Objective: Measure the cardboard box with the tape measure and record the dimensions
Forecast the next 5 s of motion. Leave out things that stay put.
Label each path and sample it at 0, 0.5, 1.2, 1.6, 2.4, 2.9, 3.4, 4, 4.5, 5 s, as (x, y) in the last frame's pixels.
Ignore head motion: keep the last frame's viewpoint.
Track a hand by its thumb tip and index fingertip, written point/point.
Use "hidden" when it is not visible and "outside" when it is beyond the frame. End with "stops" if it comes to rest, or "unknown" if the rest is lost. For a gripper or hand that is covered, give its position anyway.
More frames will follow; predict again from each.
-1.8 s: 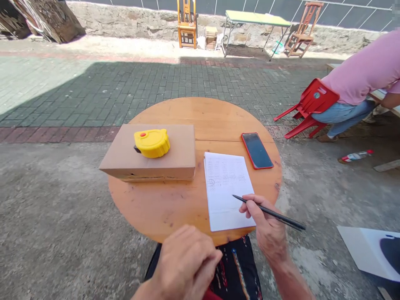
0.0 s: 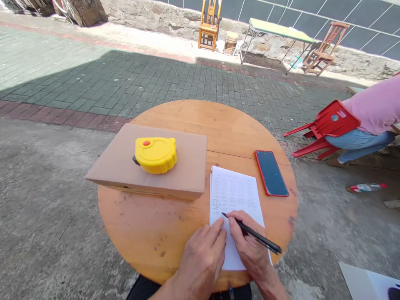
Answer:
black pen: (252, 232) (251, 232) (255, 234) (256, 235) (265, 235) (253, 217) (265, 206) (264, 213) stops
yellow tape measure: (156, 154) (156, 154) (156, 154) (156, 154) (156, 154) (156, 154) (156, 154) (156, 154) (156, 154) (191, 175)
brown cardboard box: (152, 163) (152, 163) (152, 163) (152, 163) (152, 163) (152, 163) (152, 163) (152, 163) (152, 163) (143, 185)
left hand: (219, 243)/(227, 231) (219, 241)/(227, 230) (220, 241)/(227, 234) (221, 240)/(227, 234) (219, 241)/(227, 236) (211, 260)/(220, 242) (227, 259)/(232, 244) (233, 264)/(235, 246) (82, 184)/(64, 156) (93, 183)/(103, 156)
right hand: (231, 217)/(226, 220) (231, 218)/(226, 221) (234, 218)/(228, 221) (234, 219)/(229, 222) (243, 215)/(238, 206) (259, 208)/(242, 196) (262, 221)/(251, 206) (284, 197)/(282, 186) (187, 183)/(194, 155) (169, 194)/(186, 154)

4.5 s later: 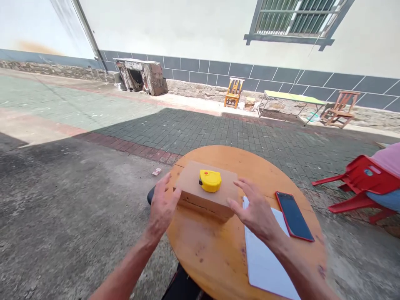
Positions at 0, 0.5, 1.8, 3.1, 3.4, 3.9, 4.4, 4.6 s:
yellow tape measure: (211, 180) (235, 193) outside outside (306, 229) (294, 218) (287, 217) (286, 217)
brown cardboard box: (206, 191) (206, 196) (220, 232) stops
left hand: (179, 189)/(172, 174) (182, 190)/(180, 177) unknown
right hand: (231, 199)/(233, 183) (229, 197)/(232, 181) outside outside/(323, 277) (314, 230)/(301, 210) (298, 216)/(289, 206) (291, 217)/(285, 208) (290, 217)/(283, 208)

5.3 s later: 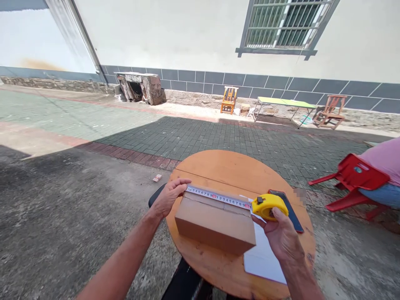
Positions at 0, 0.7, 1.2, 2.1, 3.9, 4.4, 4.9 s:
yellow tape measure: (270, 207) (275, 208) (275, 209) (275, 209) (273, 212) (272, 208) (279, 209)
right hand: (273, 206)/(270, 201) (279, 210)/(275, 201) (279, 210)/(274, 204) (279, 211)/(275, 206) (279, 215)/(270, 203) (277, 212)/(271, 204) (280, 216)/(275, 199)

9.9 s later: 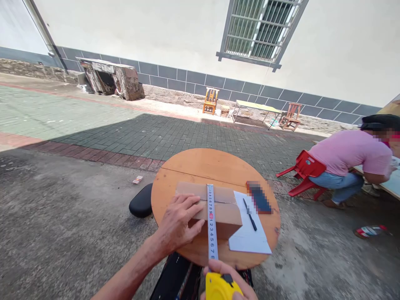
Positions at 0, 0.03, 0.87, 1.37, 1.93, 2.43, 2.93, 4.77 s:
yellow tape measure: hidden hidden hidden hidden (225, 223) (216, 215) (214, 219) outside
brown cardboard box: (208, 210) (208, 210) (208, 208) (204, 195) (205, 186) stops
left hand: (201, 218)/(203, 212) (201, 218)/(203, 212) (202, 215)/(205, 208) (203, 176)/(201, 182) (197, 170)/(201, 167) (197, 180)/(200, 183) (196, 181)/(199, 182) (190, 197)/(186, 196)

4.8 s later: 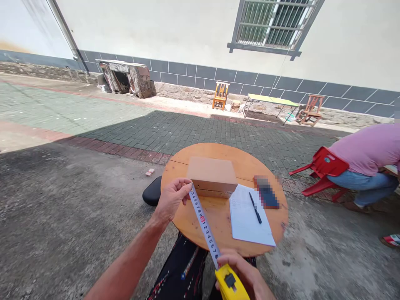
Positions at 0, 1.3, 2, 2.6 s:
yellow tape measure: (231, 283) (229, 293) (229, 291) (226, 290)
left hand: (195, 184)/(191, 184) (198, 212)/(195, 208) (190, 212)/(192, 213) (200, 224)/(199, 224)
right hand: outside/(217, 259) outside/(213, 267) stops

